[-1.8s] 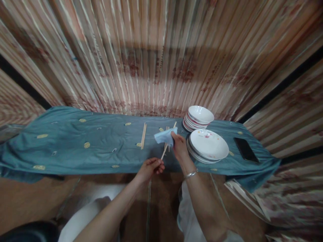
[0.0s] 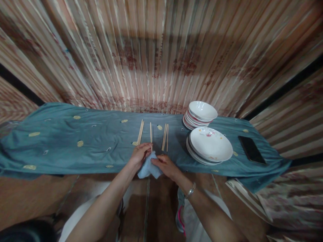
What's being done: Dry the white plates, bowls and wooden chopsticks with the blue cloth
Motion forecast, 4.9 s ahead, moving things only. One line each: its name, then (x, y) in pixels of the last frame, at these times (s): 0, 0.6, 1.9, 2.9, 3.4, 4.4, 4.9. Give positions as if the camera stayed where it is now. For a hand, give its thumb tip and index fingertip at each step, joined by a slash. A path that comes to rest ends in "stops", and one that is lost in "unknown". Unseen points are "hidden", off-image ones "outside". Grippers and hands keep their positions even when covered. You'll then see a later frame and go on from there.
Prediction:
light blue cloth: (150, 167) (162, 166) (167, 153) (160, 149) (159, 149) (158, 145) (160, 144)
wooden chopstick: (151, 138) (158, 135) (165, 135) hidden hidden hidden hidden
wooden chopstick: hidden hidden hidden (139, 133) (141, 131) (165, 134) (172, 148)
left hand: (153, 144)/(152, 145) (160, 140)/(158, 141) (164, 138)/(166, 138) (138, 141)/(137, 143) (136, 140)/(136, 142) (162, 153)/(159, 159) (167, 166)/(166, 167)
right hand: (149, 160)/(154, 167) (161, 158)/(165, 163) (168, 146)/(166, 148) (162, 139)/(162, 144) stops

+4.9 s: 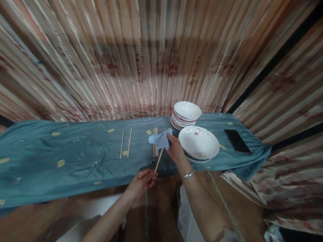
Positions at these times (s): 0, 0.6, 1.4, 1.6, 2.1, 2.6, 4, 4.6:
light blue cloth: (148, 151) (149, 149) (143, 168) (141, 175) (140, 187) (159, 170) (160, 159) (158, 159)
wooden chopstick: (161, 153) (154, 143) (144, 141) (136, 147) (133, 149) (144, 147) (153, 142) hidden
left hand: (157, 174)/(157, 175) (150, 165)/(150, 165) (136, 154)/(136, 153) (138, 155)/(139, 155) (136, 151)/(136, 151) (146, 149)/(146, 151) (152, 144)/(154, 142) (123, 150)/(123, 149)

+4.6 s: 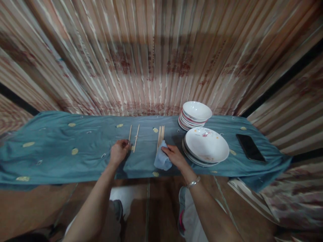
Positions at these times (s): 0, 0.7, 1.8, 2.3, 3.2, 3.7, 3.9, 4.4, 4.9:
light blue cloth: (163, 157) (154, 158) (165, 143) (159, 146) (153, 158) (147, 173) (145, 175) (152, 171) (152, 174)
wooden chopstick: (130, 137) (130, 133) (164, 155) (162, 149) (156, 138) (140, 147) (140, 146) (149, 143) (152, 142)
left hand: (130, 144)/(130, 144) (128, 145)/(129, 147) (160, 175)/(159, 174) (157, 169)/(158, 169) (144, 154)/(144, 154) (145, 152)/(145, 152) (144, 149)/(144, 149) (152, 152)/(151, 151) (153, 148)/(152, 148)
right hand: (161, 148)/(164, 154) (154, 148)/(157, 154) (171, 135)/(169, 139) (164, 138)/(161, 142) (154, 149)/(154, 155) (143, 162)/(144, 169) (143, 164)/(144, 171) (150, 160)/(150, 166) (150, 163)/(152, 170)

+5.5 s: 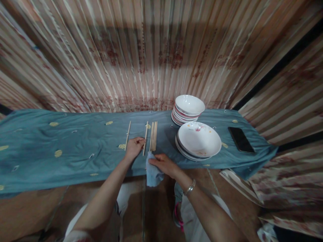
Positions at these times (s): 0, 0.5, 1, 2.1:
light blue cloth: (153, 171) (156, 158) (154, 155) (145, 152)
left hand: (147, 140)/(146, 142) (148, 138)/(148, 139) (150, 138)/(151, 139) (128, 145)/(127, 148)
right hand: (147, 160)/(150, 167) (156, 147)/(156, 152) (154, 145)/(152, 147) (147, 141)/(147, 150)

